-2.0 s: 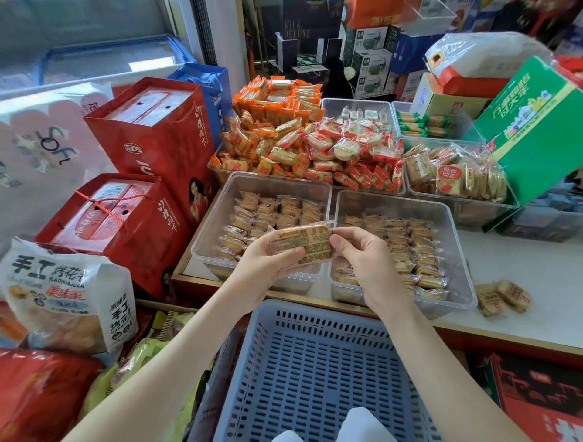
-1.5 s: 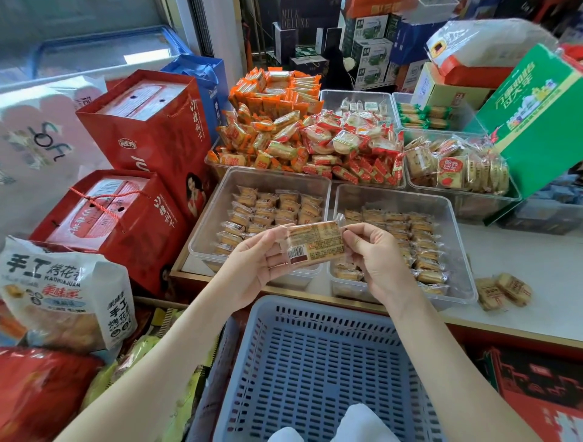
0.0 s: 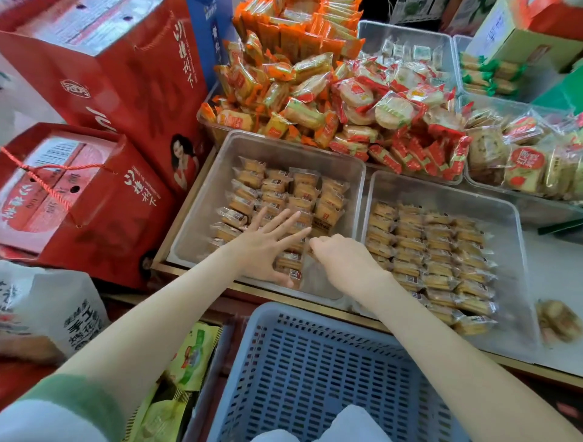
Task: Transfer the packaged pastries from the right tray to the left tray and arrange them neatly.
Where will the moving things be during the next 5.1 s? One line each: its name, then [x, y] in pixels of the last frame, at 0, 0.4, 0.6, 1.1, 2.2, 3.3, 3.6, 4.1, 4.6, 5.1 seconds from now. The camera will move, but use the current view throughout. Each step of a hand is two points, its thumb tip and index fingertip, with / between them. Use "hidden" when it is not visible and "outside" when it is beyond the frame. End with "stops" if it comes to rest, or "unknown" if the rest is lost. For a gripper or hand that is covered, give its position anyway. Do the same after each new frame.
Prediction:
clear-wrapped golden pastry: [312, 255] [308, 278] [307, 283] [313, 282] stops
clear-wrapped golden pastry: [327, 212] [327, 212] [327, 212] [326, 207] [323, 199] [397, 310] [386, 301] [339, 312] [326, 293] [327, 240]
left hand: [294, 279]/[309, 224] [276, 280]/[293, 225] [279, 280]/[294, 221] [301, 251]/[301, 199] [305, 215]/[300, 198] [354, 336]/[355, 298] [335, 327]/[338, 272] [334, 309]/[333, 275] [308, 302]/[320, 271] [300, 231]/[325, 229]
right hand: [330, 257]/[312, 242] [316, 273]/[307, 240] [313, 280]/[309, 268] [311, 232]/[315, 190] [326, 210]/[335, 176] [430, 275]/[413, 284] [442, 281]/[424, 290] [380, 316]/[369, 292] [371, 278]/[365, 272] [306, 262]/[328, 213]

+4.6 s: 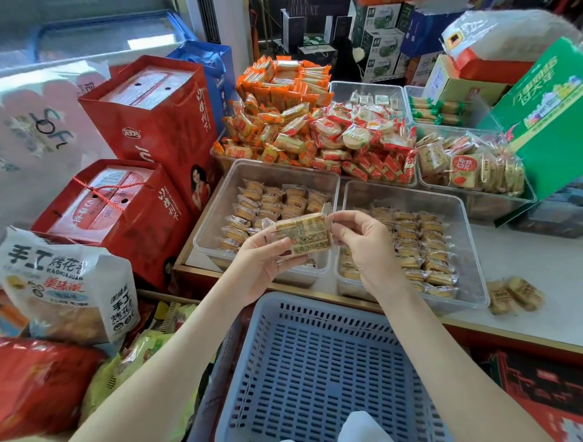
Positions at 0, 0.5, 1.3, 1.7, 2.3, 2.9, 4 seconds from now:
clear-wrapped golden pastry: [302, 234] [306, 214] [305, 261] hidden hidden [308, 259] [308, 259]
clear-wrapped golden pastry: [314, 203] [314, 203] [314, 203] [314, 203] [314, 203] [312, 205] [323, 224]
left hand: [291, 242]/[300, 228] [285, 202]/[305, 209] [284, 268]/[291, 222] [284, 269]/[291, 225] [285, 267]/[291, 225] [291, 237]/[291, 217] [304, 216]/[300, 215]
right hand: [333, 227]/[327, 220] [293, 231]/[306, 197] [304, 262]/[302, 235] [300, 268]/[303, 235] [298, 274]/[302, 242] [314, 216]/[312, 194] [337, 216]/[342, 207]

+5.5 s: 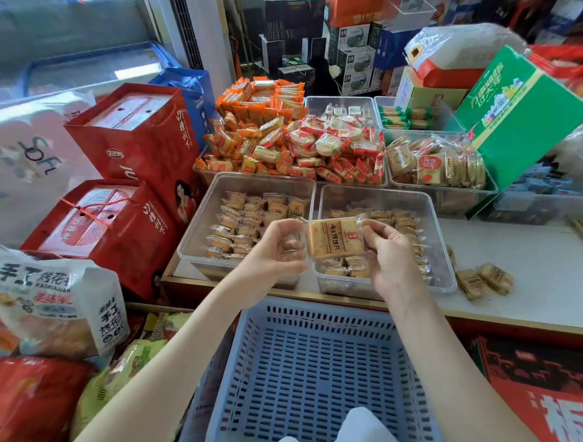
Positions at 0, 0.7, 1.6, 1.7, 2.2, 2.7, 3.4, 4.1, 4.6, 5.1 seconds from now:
clear-wrapped golden pastry: [285, 269] [285, 269] [285, 269] [285, 269] [285, 269] [285, 269] [285, 269] [283, 267] [280, 251] [283, 253]
clear-wrapped golden pastry: [335, 237] [281, 236] [274, 242] [273, 242] [274, 234] [273, 216] [286, 242] hidden hidden hidden
left hand: [306, 267]/[306, 227] [296, 248]/[299, 232] [250, 231]/[274, 234] [250, 231]/[273, 235] [251, 226]/[272, 230] [267, 212]/[279, 217] [272, 249]/[271, 221] [267, 267]/[269, 221] stops
right hand: [364, 230]/[361, 222] [301, 236]/[285, 229] [302, 233]/[294, 229] [299, 234]/[292, 231] [302, 243]/[291, 231] [262, 230]/[270, 200] [292, 243]/[289, 241] [289, 268]/[282, 234] [283, 254]/[282, 222] [292, 251]/[288, 220]

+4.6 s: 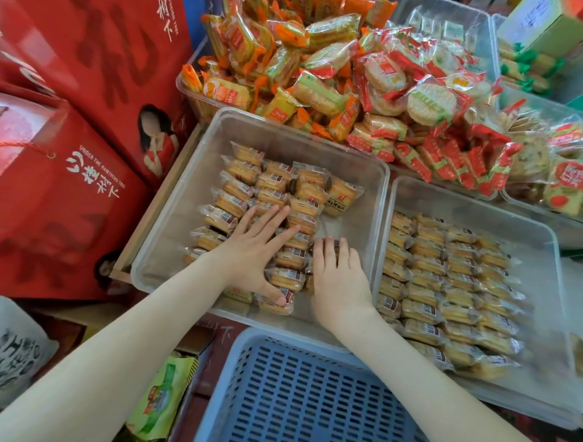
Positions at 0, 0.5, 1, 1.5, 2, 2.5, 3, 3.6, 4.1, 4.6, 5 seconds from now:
clear-wrapped golden pastry: [311, 284] [312, 279] [312, 281] [307, 293] [315, 317] stops
clear-wrapped golden pastry: [341, 197] [341, 197] [341, 197] [341, 197] [341, 197] [346, 194] [352, 191] [373, 236] [455, 343] outside outside
left hand: [286, 295]/[299, 219] [289, 295]/[300, 219] [288, 292]/[299, 216] [288, 295]/[300, 217] [289, 298]/[300, 219] [309, 240]/[308, 187] [309, 241]/[303, 190] [343, 242]/[338, 242] [384, 334]/[382, 373] outside outside
right hand: [311, 280]/[320, 229] [324, 271]/[326, 220] [316, 279]/[323, 222] [313, 296]/[315, 244] [299, 325]/[309, 261] [320, 222]/[336, 173] [343, 202]/[343, 182] [422, 249]/[413, 238] [536, 359]/[548, 372] outside outside

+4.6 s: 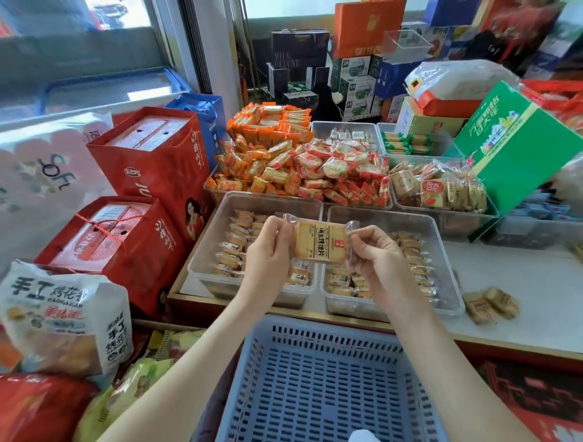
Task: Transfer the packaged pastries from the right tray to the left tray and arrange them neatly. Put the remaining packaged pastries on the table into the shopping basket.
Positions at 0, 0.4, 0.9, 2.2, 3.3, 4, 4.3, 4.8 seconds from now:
clear-wrapped golden pastry: [321, 241] [328, 247] [280, 252] [292, 252] [299, 259] stops
clear-wrapped golden pastry: [478, 307] [478, 307] [478, 307] [478, 307] [478, 307] [478, 307] [472, 301] [477, 338]
left hand: [285, 226]/[289, 241] [293, 243]/[299, 232] [280, 252]/[285, 242] [274, 261]/[270, 236] [291, 265]/[290, 252] [440, 301]/[423, 287] [440, 299]/[414, 302] [370, 322]/[374, 300]
right hand: [348, 239]/[350, 241] [356, 232]/[356, 235] [323, 238]/[314, 220] [301, 257]/[292, 243] [349, 258]/[348, 237] [462, 302]/[484, 292] [462, 306]/[480, 295] [465, 348]/[488, 327]

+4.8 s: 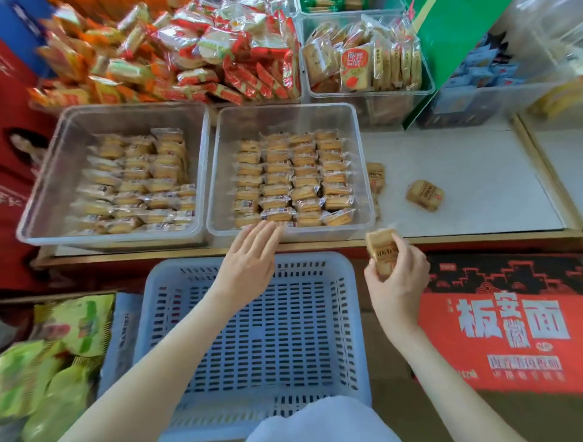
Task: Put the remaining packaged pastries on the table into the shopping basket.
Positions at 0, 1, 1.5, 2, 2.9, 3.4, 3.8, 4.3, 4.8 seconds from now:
clear-wrapped golden pastry: [383, 251] [294, 311] stops
clear-wrapped golden pastry: [425, 195] [425, 195] [423, 194] [430, 220] [302, 293] [313, 300] stops
clear-wrapped golden pastry: [373, 208] [366, 205] [362, 203] [376, 216] [255, 298] [257, 308] stops
clear-wrapped golden pastry: [374, 177] [374, 177] [374, 177] [374, 177] [374, 177] [374, 177] [373, 171] [383, 257] [275, 302]
left hand: [270, 254]/[274, 227] [299, 288]/[311, 258] [398, 228]/[379, 196] [380, 240]/[385, 214] [261, 310]/[254, 285] [322, 226]/[320, 211] [332, 200]/[322, 198] [332, 227]/[331, 214] [218, 326]/[220, 297]
right hand: [372, 262]/[396, 237] [369, 276]/[371, 262] [419, 208]/[437, 175] [421, 229]/[437, 201] [296, 298]/[313, 275] [394, 218]/[397, 206] [363, 184]/[367, 165] [374, 274]/[395, 236] [276, 315]/[282, 286]

